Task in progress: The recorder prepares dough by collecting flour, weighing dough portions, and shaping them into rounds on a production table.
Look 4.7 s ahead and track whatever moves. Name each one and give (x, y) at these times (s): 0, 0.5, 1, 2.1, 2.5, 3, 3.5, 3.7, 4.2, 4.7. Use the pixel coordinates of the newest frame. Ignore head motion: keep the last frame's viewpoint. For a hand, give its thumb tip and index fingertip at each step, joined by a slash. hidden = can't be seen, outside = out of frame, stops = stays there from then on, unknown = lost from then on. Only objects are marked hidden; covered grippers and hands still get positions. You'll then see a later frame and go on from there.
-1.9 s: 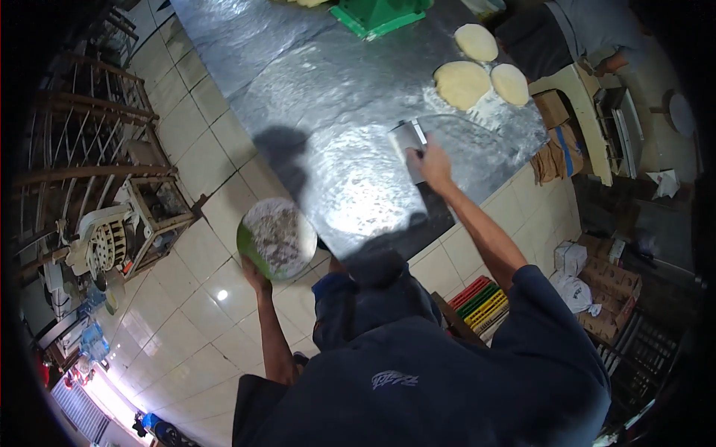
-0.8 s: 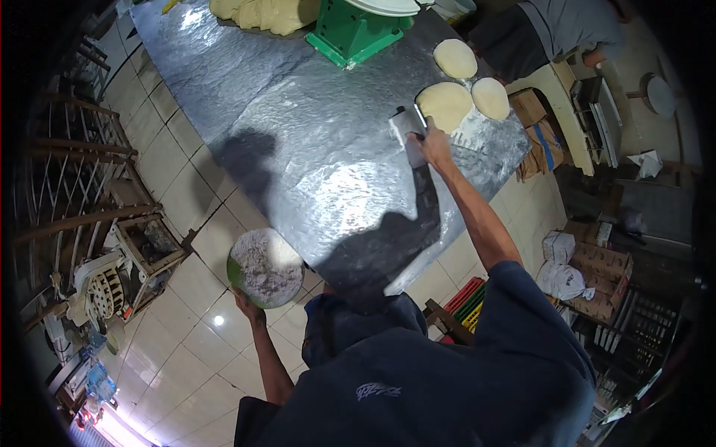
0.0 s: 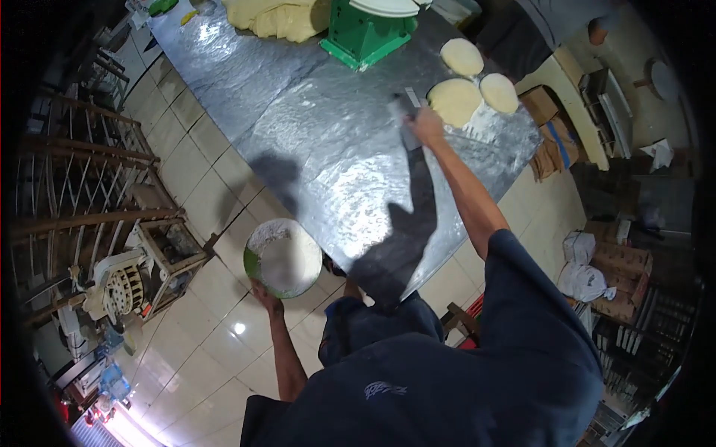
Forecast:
green bowl of flour: (283, 258) (291, 281) (291, 290) (298, 281) (303, 296) (301, 296) (305, 283) (300, 280) (310, 294) (312, 301)
metal dough scraper: (406, 114) (472, 175) (481, 129) (392, 212) (512, 149) (473, 119) (459, 144) (399, 172) (465, 183) (458, 201)
left hand: (261, 277)/(258, 267) (270, 304)/(268, 288) (269, 316)/(271, 302) (281, 303)/(273, 291) (277, 318)/(280, 304) (275, 319)/(278, 305) (278, 302)/(278, 289) (274, 298)/(276, 287) (284, 314)/(288, 302) (288, 326)/(290, 313)
right hand: (404, 124)/(418, 120) (471, 177)/(484, 176) (479, 134)/(491, 125) (398, 219)/(412, 208) (506, 149)/(519, 151) (470, 126)/(483, 118) (451, 151)/(465, 141) (400, 184)/(410, 173) (455, 194)/(460, 195) (455, 208)/(460, 211)

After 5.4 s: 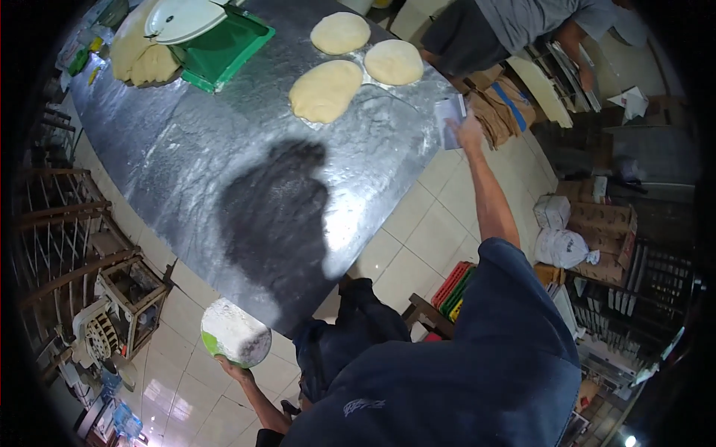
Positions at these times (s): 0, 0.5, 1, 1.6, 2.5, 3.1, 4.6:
green bowl of flour: (236, 333) (229, 313) (211, 288) (153, 266) (52, 164) hidden hidden
metal dough scraper: (451, 120) (269, 196) (240, 281) (80, 269) (121, 32) hidden hidden
left hand: (216, 357)/(220, 343) (208, 338)/(209, 326) (184, 301)/(196, 292) (133, 286)/(144, 274) (41, 196)/(47, 188) unknown
right hand: (445, 121)/(467, 113) (297, 179)/(317, 161) (299, 233)/(323, 227) (157, 222)/(174, 215) (166, 54)/(178, 45) unknown

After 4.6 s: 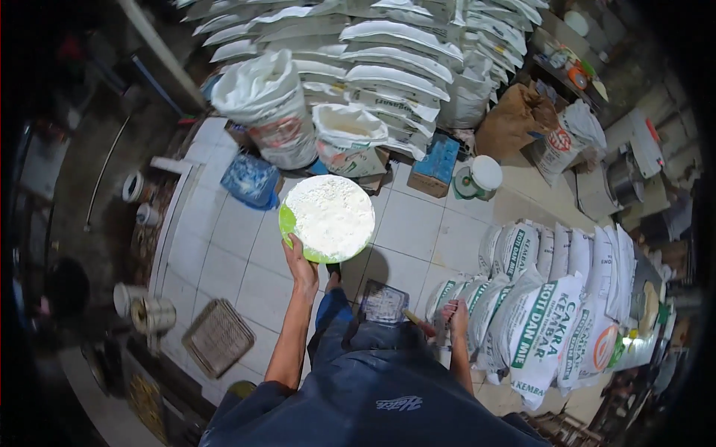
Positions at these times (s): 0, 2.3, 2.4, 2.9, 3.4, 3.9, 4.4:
metal dough scraper: hidden (655, 325) (655, 325) (655, 325) (656, 326) (663, 324) (662, 301)
left hand: (292, 234)/(296, 224) (576, 168)/(577, 167) (578, 175)/(575, 175) (618, 215)/(614, 216) (651, 253)/(648, 254) (658, 293)/(656, 295) (663, 300)/(659, 304)
right hand: (461, 298)/(447, 302) (612, 228)/(608, 231) (623, 237)/(620, 241) (647, 266)/(644, 268) (652, 325)/(649, 329) (659, 318)/(659, 322) (660, 300)/(659, 300)

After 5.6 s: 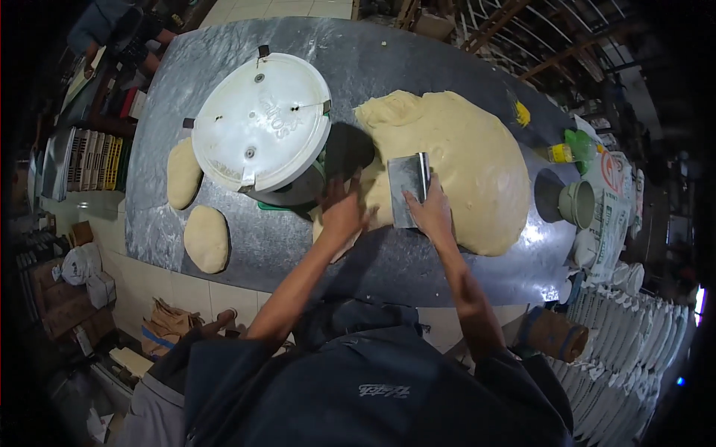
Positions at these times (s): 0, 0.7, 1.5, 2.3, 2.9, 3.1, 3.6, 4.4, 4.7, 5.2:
metal dough scraper: (408, 189) (367, 215) (458, 144) (413, 234) (357, 222) (378, 237) (419, 244) (364, 249) (390, 217) (441, 249)
weighed portion of dough: (342, 219) (321, 254) (316, 55) stops
small piece of dough: hidden hidden hidden (364, 218) (316, 185) (296, 49) (288, 40) (288, 40) hidden hidden
small piece of dough: hidden hidden hidden hidden hidden hidden (359, 206) (339, 111) hidden hidden
left hand: (374, 216)/(358, 185) (302, 278)/(294, 269) (210, 120)/(199, 100) (363, 224)/(346, 198) (312, 180)/(310, 173) (279, 29)/(293, 32) (358, 204)/(351, 190) (325, 117)/(321, 107) (241, 6)/outside (374, 196)/(372, 175)
right hand: (411, 191)/(431, 178) (369, 226)/(385, 208) (448, 158)/(466, 160) (409, 250)/(430, 239) (354, 237)/(369, 220) (374, 243)/(398, 237) (417, 247)/(432, 247) (365, 256)/(381, 238) (400, 225)/(427, 221) (433, 241)/(445, 234)

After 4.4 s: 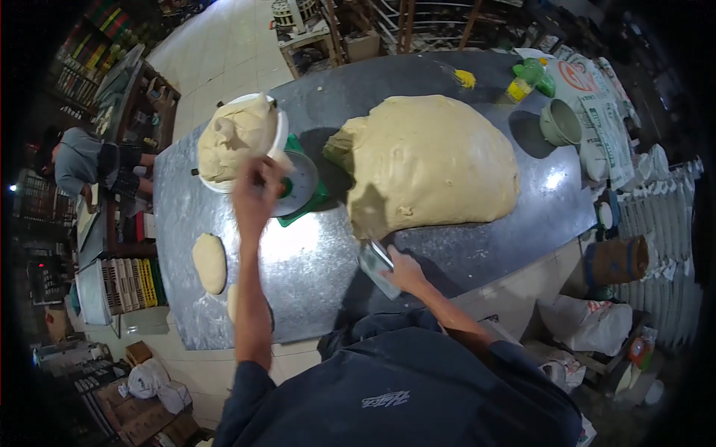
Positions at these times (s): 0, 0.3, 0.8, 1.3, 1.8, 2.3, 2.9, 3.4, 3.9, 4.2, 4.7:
metal dough scraper: (379, 267) (386, 228) (445, 232) (419, 209) (364, 211) (365, 172) stops
weighed portion of dough: (236, 140) (236, 140) (236, 140) (236, 140) (236, 140) (236, 140) (180, 161) (310, 270) (311, 277) (299, 275) (311, 280)
left hand: (272, 173)/(265, 167) (175, 123)/(171, 115) (357, 216)/(345, 200) (356, 219)/(345, 215) (349, 234)/(343, 233) (236, 139)/(225, 131) (234, 230)/(237, 215) (303, 282)/(297, 279) (282, 269)/(284, 271) (307, 299)/(311, 291) (300, 252)/(295, 242)
right hand: (380, 272)/(388, 250) (396, 230)/(419, 215) (428, 228)/(438, 216) (421, 208)/(435, 204) (377, 216)/(386, 203) (336, 152)/(349, 119) (178, 138)/(194, 121) (339, 266)/(345, 257) (298, 271)/(301, 255) (325, 295)/(317, 265) (344, 263)/(358, 248)

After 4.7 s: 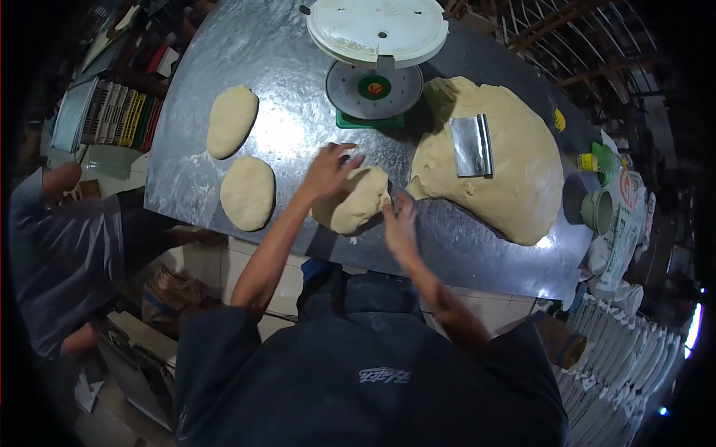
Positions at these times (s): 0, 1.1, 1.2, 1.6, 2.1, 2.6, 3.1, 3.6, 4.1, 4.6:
metal dough scraper: (472, 145) (472, 145) (472, 145) (472, 145) (472, 145) (472, 145) (472, 145) (472, 145) (481, 142) (506, 192)
weighed portion of dough: (352, 199) (349, 183) (343, 191) (366, 229) (352, 184) (351, 199) (363, 186) (342, 151) (332, 155) (341, 156)
left hand: (356, 164)/(353, 151) (344, 145)/(337, 145) (339, 147)/(339, 156) (349, 236)/(357, 241) (345, 150)/(337, 155) (315, 187)/(331, 188) (318, 184)/(322, 180) (311, 121)/(300, 108) (356, 149)/(346, 130) (441, 147)/(437, 135)
right hand: (391, 201)/(405, 195) (362, 187)/(381, 176) (340, 175)/(367, 166) (365, 257)/(376, 237) (349, 153)/(359, 153) (381, 172)/(367, 179) (390, 171)/(382, 171) (402, 170)/(401, 171) (483, 161)/(495, 163) (483, 197)/(491, 187)

